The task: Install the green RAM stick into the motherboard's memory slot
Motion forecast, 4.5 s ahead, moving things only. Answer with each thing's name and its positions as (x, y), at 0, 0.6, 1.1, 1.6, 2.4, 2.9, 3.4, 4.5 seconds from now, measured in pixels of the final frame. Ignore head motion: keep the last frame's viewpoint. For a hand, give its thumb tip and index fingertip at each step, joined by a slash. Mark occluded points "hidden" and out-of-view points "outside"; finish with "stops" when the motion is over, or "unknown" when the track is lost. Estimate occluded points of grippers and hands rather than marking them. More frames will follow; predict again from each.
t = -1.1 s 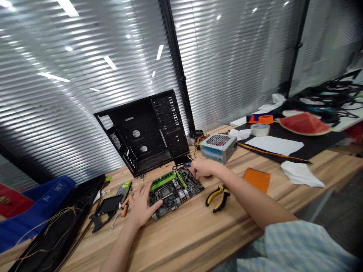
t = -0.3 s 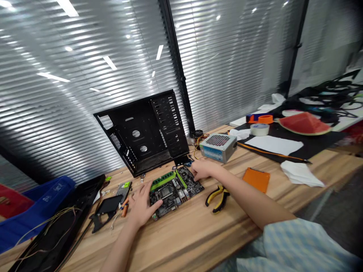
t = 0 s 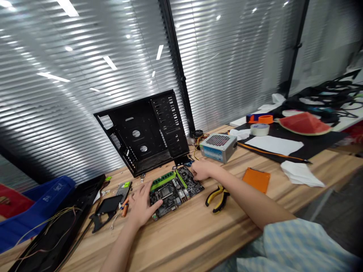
black motherboard with green slots: (175, 191) (175, 191) (175, 191) (175, 191) (171, 194) (171, 194) (172, 196) (173, 199)
left hand: (158, 198)/(153, 181) (158, 198)/(153, 181) (159, 198)/(153, 181) (159, 198)/(154, 181) (161, 200)/(159, 191) (161, 199)/(158, 190) (153, 192)/(151, 183) (150, 194)/(151, 188)
right hand: (196, 178)/(196, 178) (195, 178)/(194, 175) (194, 179)/(194, 175) (196, 179)/(195, 176) (182, 200)/(183, 196) (181, 201)/(183, 196) (183, 202)/(185, 198) (178, 185)/(174, 180)

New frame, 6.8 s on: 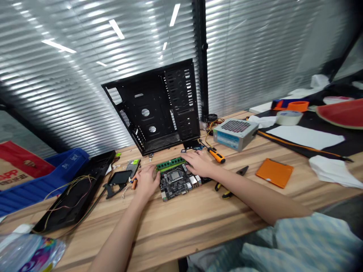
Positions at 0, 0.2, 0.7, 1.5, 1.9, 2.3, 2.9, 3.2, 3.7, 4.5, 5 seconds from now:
left hand: (158, 172)/(158, 167) (158, 172)/(158, 167) (159, 173)/(158, 167) (160, 174)/(159, 166) (160, 173)/(159, 166) (159, 172)/(158, 163) (160, 172)/(155, 157) stops

